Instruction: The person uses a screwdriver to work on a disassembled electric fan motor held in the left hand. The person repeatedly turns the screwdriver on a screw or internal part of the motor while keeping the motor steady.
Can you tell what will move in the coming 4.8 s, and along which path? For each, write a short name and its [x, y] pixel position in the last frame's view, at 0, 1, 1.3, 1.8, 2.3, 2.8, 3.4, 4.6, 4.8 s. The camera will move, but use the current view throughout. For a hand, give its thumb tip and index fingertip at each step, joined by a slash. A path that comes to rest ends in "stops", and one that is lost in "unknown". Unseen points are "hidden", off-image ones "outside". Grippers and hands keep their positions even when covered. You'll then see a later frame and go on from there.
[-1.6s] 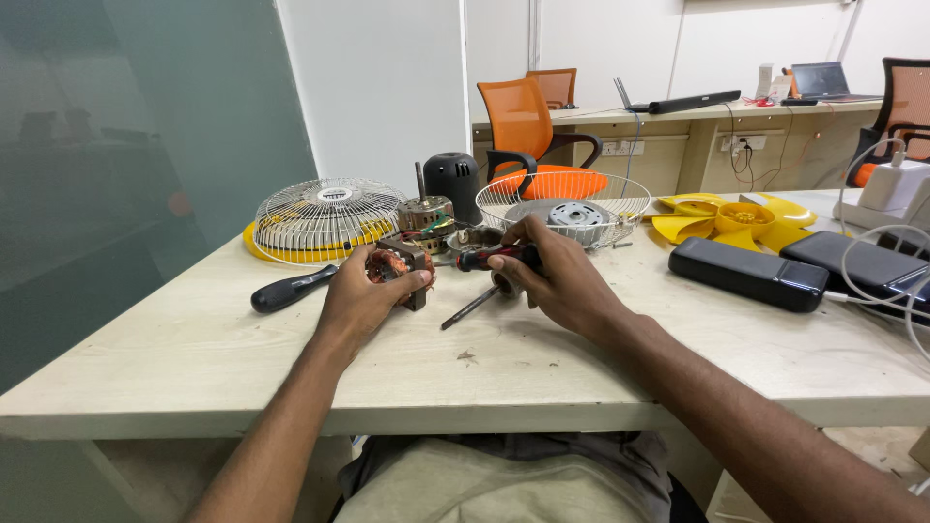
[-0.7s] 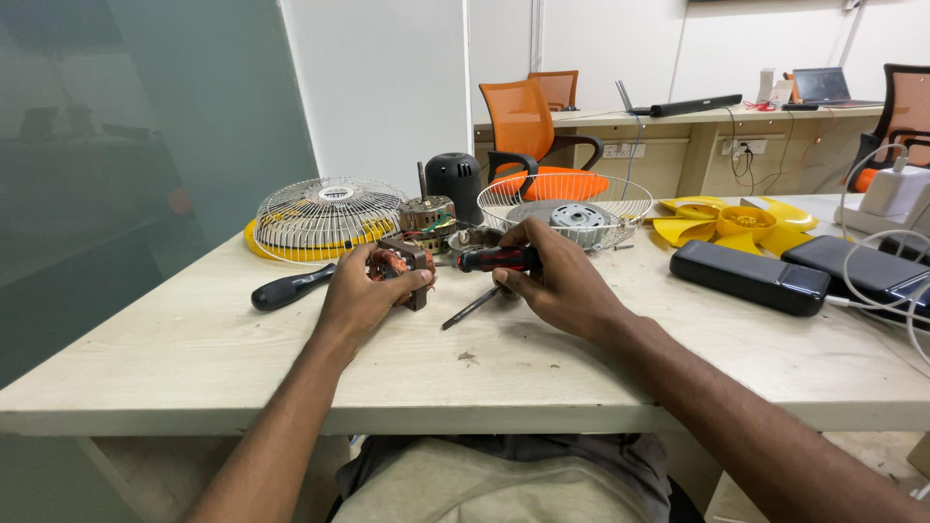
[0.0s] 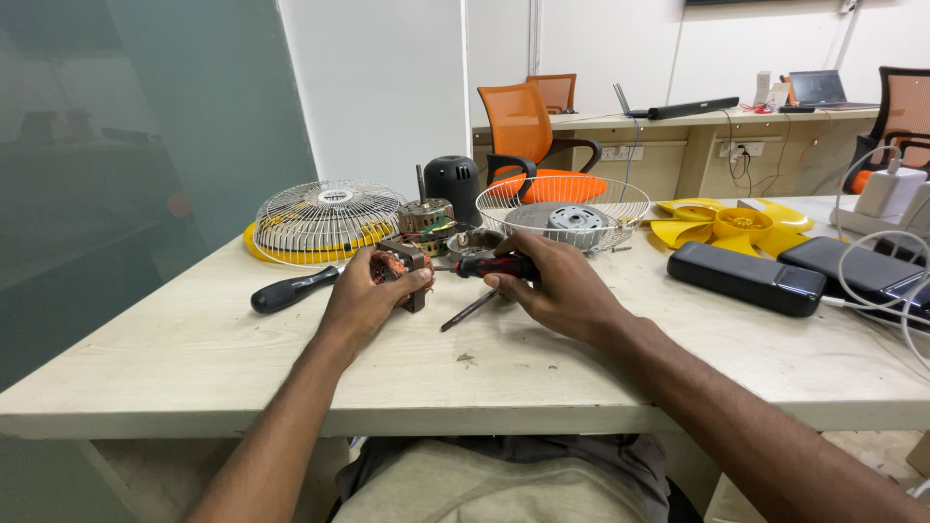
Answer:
red and black screwdriver: [485, 266] [490, 264] [483, 266] [491, 261] [484, 265] [491, 257] [485, 256] [494, 245] [496, 243]
left hand: [430, 273]/[401, 261] [427, 278]/[382, 253] [431, 280]/[393, 255] [430, 278]/[381, 253] [434, 279]/[391, 249] [431, 273]/[394, 257] [432, 279]/[408, 267] stops
right hand: [488, 284]/[501, 262] [492, 272]/[500, 255] [478, 282]/[487, 256] [494, 264]/[502, 250] [480, 281]/[489, 254] [497, 264]/[506, 242] [488, 274]/[494, 247] [502, 257]/[509, 232] [506, 251]/[512, 231]

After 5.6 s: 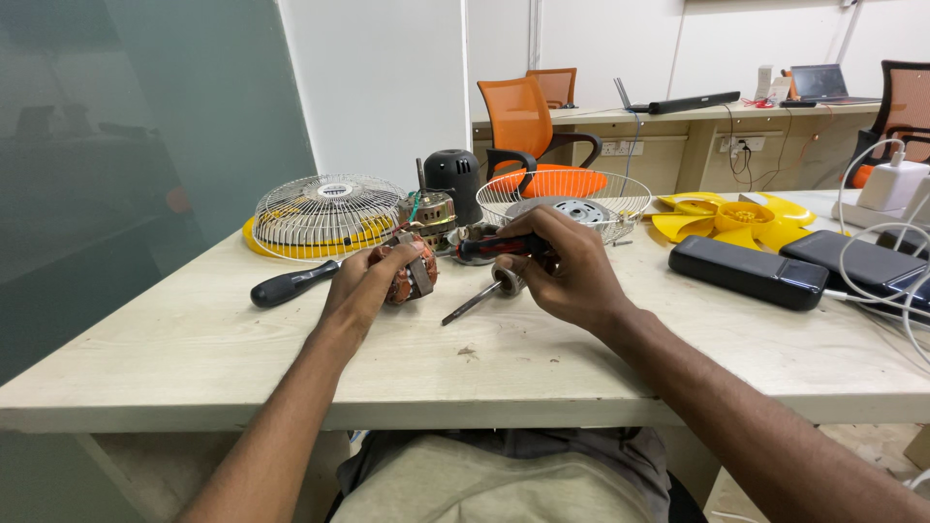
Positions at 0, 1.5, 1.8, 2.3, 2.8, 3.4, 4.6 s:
red and black screwdriver: [488, 248] [488, 249] [490, 252] [492, 251] [490, 256] [492, 251] [468, 273]
left hand: [421, 243]/[417, 264] [424, 255]/[392, 238] [431, 263]/[395, 239] [434, 260]/[397, 236] [433, 266]/[401, 244] [434, 268]/[403, 246] [430, 272]/[402, 239]
right hand: [500, 262]/[506, 237] [494, 263]/[500, 238] [494, 267]/[508, 244] [497, 263]/[514, 233] [499, 258]/[518, 252] [498, 258]/[514, 237] [477, 273]/[495, 278]

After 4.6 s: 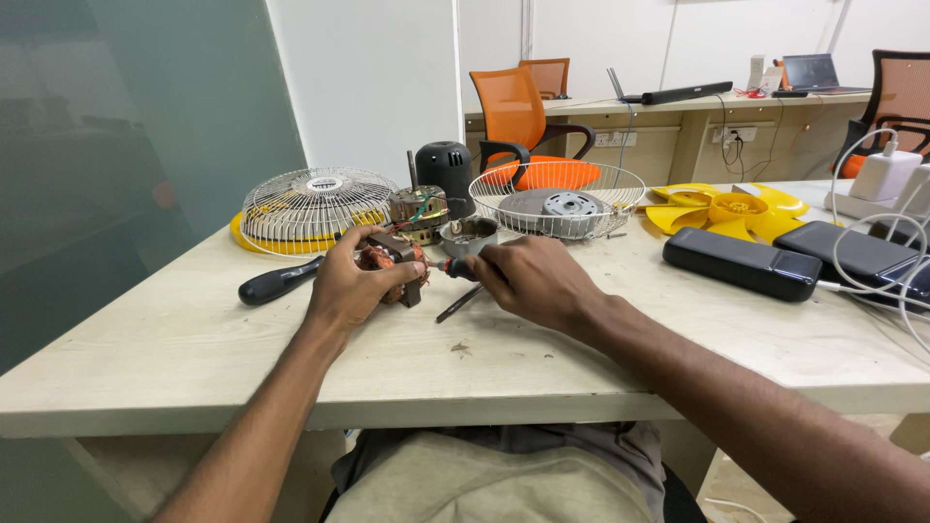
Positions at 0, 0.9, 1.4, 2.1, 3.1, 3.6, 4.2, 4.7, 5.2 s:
red and black screwdriver: [461, 267] [466, 277] [476, 277] [480, 278] [482, 273] [475, 270] [474, 258] [480, 274] [470, 270]
left hand: [422, 267]/[393, 233] [425, 274]/[403, 235] [426, 274]/[404, 237] [434, 273]/[407, 232] [434, 270]/[415, 238] [441, 284]/[415, 238] [437, 275]/[400, 232] stops
right hand: [470, 267]/[488, 272] [469, 292]/[481, 282] [485, 296]/[480, 269] [482, 297]/[484, 268] [480, 296]/[483, 266] [480, 286]/[492, 277] [478, 274]/[491, 264] [470, 297]/[481, 261] [470, 275]/[485, 271]

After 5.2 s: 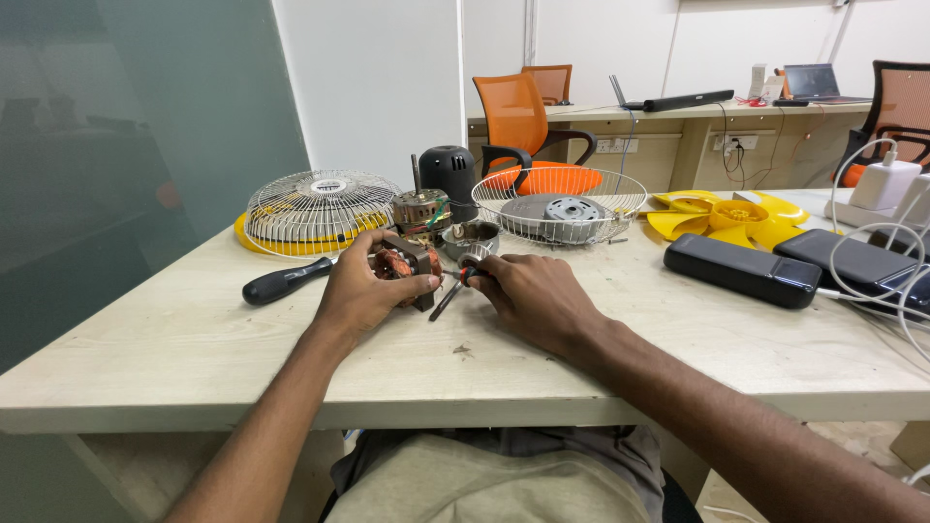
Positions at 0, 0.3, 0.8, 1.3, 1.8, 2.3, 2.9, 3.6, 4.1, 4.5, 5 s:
right hand: [471, 280]/[486, 276] [486, 299]/[482, 267] [477, 287]/[479, 273] [481, 293]/[474, 269] [473, 298]/[484, 290] [481, 297]/[476, 274] [484, 302]/[480, 269] [479, 298]/[468, 270] [482, 308]/[470, 270] [483, 299]/[475, 272] [483, 307]/[475, 280]

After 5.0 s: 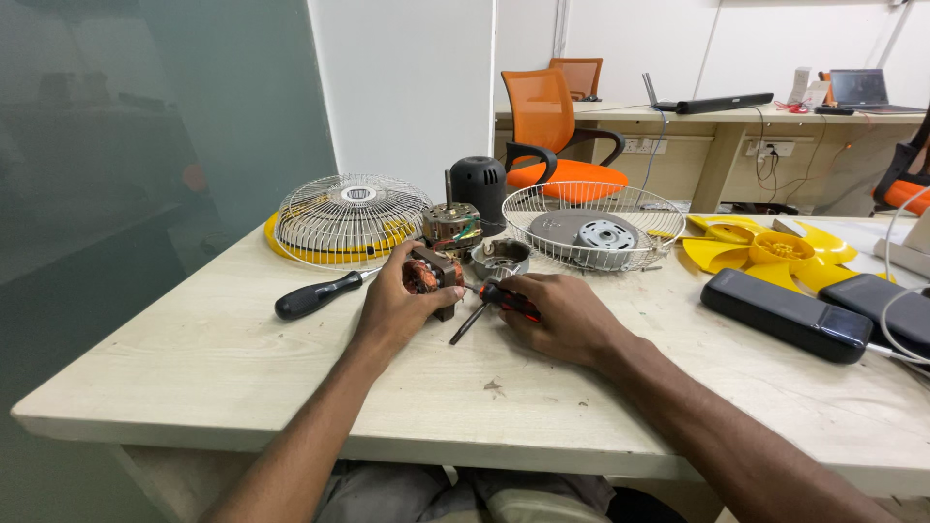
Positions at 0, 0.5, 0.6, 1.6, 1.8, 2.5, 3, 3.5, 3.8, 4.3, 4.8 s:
red and black screwdriver: [504, 298] [509, 298] [508, 297] [505, 316] [507, 319] [513, 310] [505, 287] [484, 274] [483, 288] [489, 291] [478, 282]
left hand: [461, 296]/[424, 246] [464, 295]/[439, 253] [466, 294]/[440, 251] [459, 317]/[416, 256] [461, 318]/[409, 254] [464, 315]/[419, 261] [468, 298]/[415, 257] [456, 290]/[407, 246] stops
right hand: [508, 321]/[500, 293] [510, 321]/[505, 292] [510, 319]/[505, 291] [517, 343]/[515, 306] [520, 344]/[517, 308] [518, 327]/[508, 296] [508, 311]/[506, 278] [493, 292]/[493, 266] [485, 307]/[495, 294] [495, 311]/[489, 282] [482, 300]/[490, 289]

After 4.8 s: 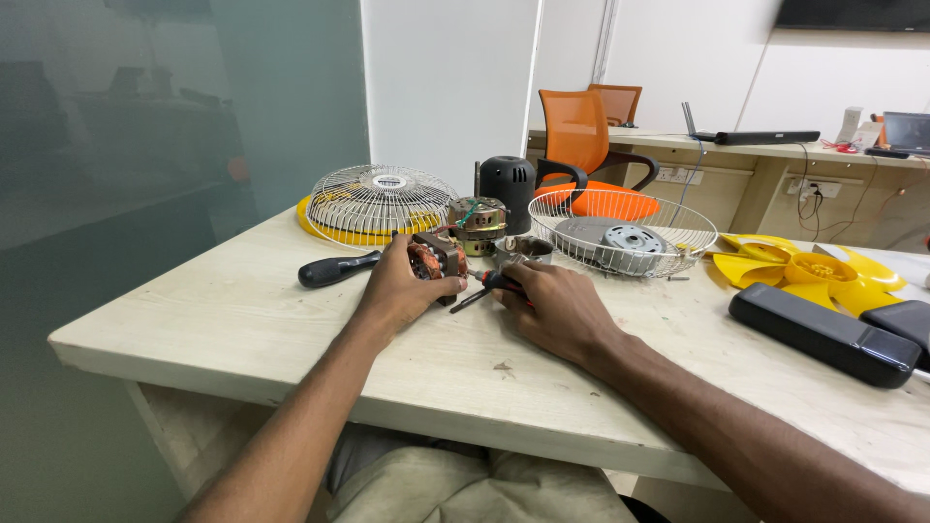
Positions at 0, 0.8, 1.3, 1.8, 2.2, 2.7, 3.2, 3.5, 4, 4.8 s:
left hand: [469, 286]/[433, 246] [454, 298]/[416, 255] stops
right hand: [500, 298]/[510, 288] [489, 302]/[507, 308] [497, 307]/[501, 287] [494, 310]/[502, 290] [496, 305]/[499, 283] [492, 319]/[501, 283] [495, 295]/[502, 272] [504, 291]/[500, 268] [497, 306]/[512, 296] [499, 286]/[516, 294]

